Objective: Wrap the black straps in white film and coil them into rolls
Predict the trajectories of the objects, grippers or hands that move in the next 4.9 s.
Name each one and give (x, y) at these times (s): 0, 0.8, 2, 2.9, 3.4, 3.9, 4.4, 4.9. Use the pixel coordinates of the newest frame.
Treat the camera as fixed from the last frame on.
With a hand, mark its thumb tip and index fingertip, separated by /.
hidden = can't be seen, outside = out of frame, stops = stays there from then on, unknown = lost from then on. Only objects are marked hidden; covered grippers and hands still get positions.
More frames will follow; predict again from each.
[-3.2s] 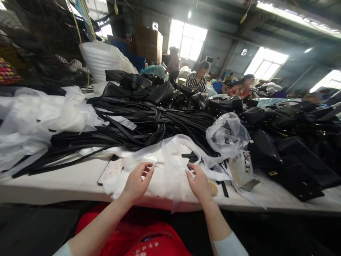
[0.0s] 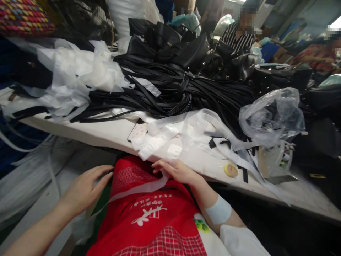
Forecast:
translucent white film sleeve: (133, 191) (162, 176) (175, 166) (154, 156) (129, 164) (147, 180) (165, 162) (156, 168)
left hand: (123, 172)/(126, 168) (180, 163)/(168, 174) (184, 171)/(182, 181) (155, 156)/(159, 161) unknown
right hand: (162, 162)/(153, 167) (181, 163)/(179, 163) (185, 152)/(189, 155) (184, 146)/(178, 151) (207, 137)/(203, 138) (158, 167)/(146, 162) (183, 149)/(179, 151) (165, 161)/(166, 161)

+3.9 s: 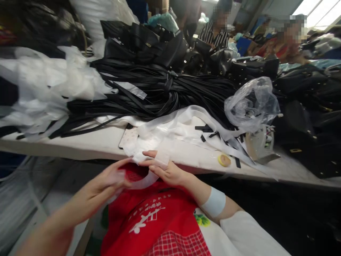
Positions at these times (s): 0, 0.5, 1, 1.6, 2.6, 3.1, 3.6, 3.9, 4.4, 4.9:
translucent white film sleeve: (143, 182) (159, 162) (150, 170) (152, 173) (128, 168) (128, 164) (127, 159) (148, 151) (159, 148) (136, 200)
pair of black straps: hidden hidden hidden hidden hidden (165, 107) (164, 110) (154, 135) (157, 128) (158, 137)
right hand: (152, 167)/(139, 165) (175, 146)/(172, 149) (159, 161)/(160, 161) (153, 161)/(162, 164) (135, 166)/(132, 167) (171, 96)/(171, 100) (180, 83)/(177, 86) (164, 103)/(154, 106) (171, 111)/(158, 121) (152, 141)/(152, 147)

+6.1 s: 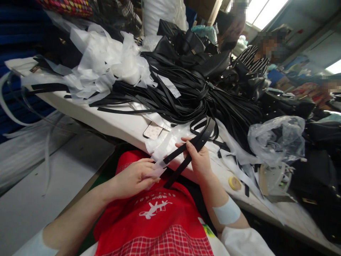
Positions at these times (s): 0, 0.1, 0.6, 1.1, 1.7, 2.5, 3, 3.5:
translucent white film sleeve: (156, 171) (158, 170) (153, 172) (152, 176) (154, 178) (148, 168) (154, 167) (150, 165)
pair of black straps: (197, 140) (195, 143) (191, 136) (201, 147) (198, 146) (188, 145) (197, 149) (195, 145)
left hand: (157, 179)/(156, 188) (159, 177)/(160, 184) (164, 168)/(165, 171) (165, 173)/(163, 176) (168, 175)/(165, 178) (157, 172)/(159, 172) (156, 170)/(160, 171) (154, 169)/(157, 170)
right hand: (187, 142)/(182, 139) (185, 143)/(180, 141) (185, 146)/(174, 153) (238, 136)/(214, 139) (217, 137)/(197, 142) (185, 140)/(177, 135) (174, 157)/(172, 155) (167, 161)/(168, 159)

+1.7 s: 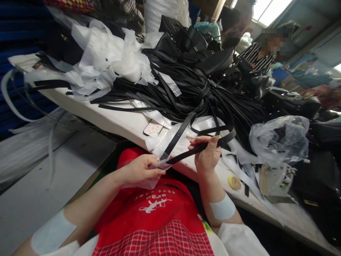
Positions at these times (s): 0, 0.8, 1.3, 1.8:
translucent white film sleeve: (153, 176) (147, 166) (153, 164) (149, 163)
pair of black straps: (197, 144) (187, 143) (196, 148) (194, 144)
left hand: (167, 173)/(163, 176) (155, 169)/(158, 170) (155, 168)/(159, 169) (153, 167)/(156, 168)
right hand: (216, 136)/(196, 140) (184, 138)/(176, 133) (173, 155)/(171, 153) (166, 159)/(167, 157)

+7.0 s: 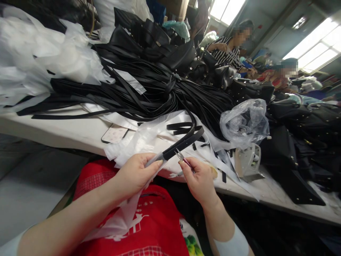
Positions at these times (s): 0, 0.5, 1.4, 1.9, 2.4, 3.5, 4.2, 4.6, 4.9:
translucent white film sleeve: (125, 213) (124, 214) (121, 212) (135, 193) (144, 180) (73, 206) (88, 197) (80, 209) (94, 201)
pair of black straps: (185, 141) (186, 142) (186, 143) (188, 153) (189, 162) (132, 148) (148, 143) (152, 144) (151, 141)
small thread snips: (182, 158) (183, 159) (188, 159) (276, 150) hidden hidden hidden hidden hidden
right hand: (182, 163)/(182, 171) (180, 162)/(181, 166) (187, 165)/(187, 165) (276, 152)/(277, 151) (230, 149)/(225, 155) (132, 137)/(115, 143) (138, 136)/(134, 134) (154, 123)/(145, 131) (138, 133)/(119, 145)

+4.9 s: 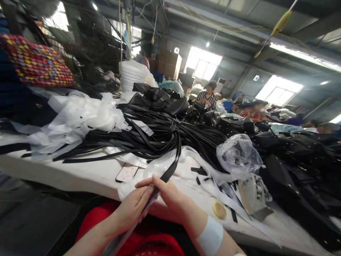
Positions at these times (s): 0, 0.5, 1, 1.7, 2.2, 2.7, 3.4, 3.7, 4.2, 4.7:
translucent white film sleeve: (125, 235) (137, 221) (136, 225) (151, 212) (172, 185) (175, 182) (164, 199) (162, 196) (150, 197) (142, 138)
pair of black straps: (166, 176) (166, 177) (172, 173) (186, 169) (205, 155) (205, 157) (182, 176) (166, 189) (150, 197) (142, 138)
left hand: (155, 188)/(150, 206) (161, 183)/(156, 199) (172, 171)/(168, 190) (191, 157)/(185, 172) (215, 139)/(207, 154) (234, 129)/(222, 148) (234, 121)/(223, 142) (224, 111)/(215, 131) (159, 159)/(166, 178) (114, 161)/(110, 165)
right hand: (158, 170)/(144, 181) (168, 159)/(158, 167) (175, 153)/(166, 158) (213, 116)/(203, 122) (242, 103)/(225, 114) (261, 99)/(240, 105) (251, 100)/(229, 106) (199, 156)/(194, 145) (170, 175)/(156, 179) (204, 91)/(198, 93)

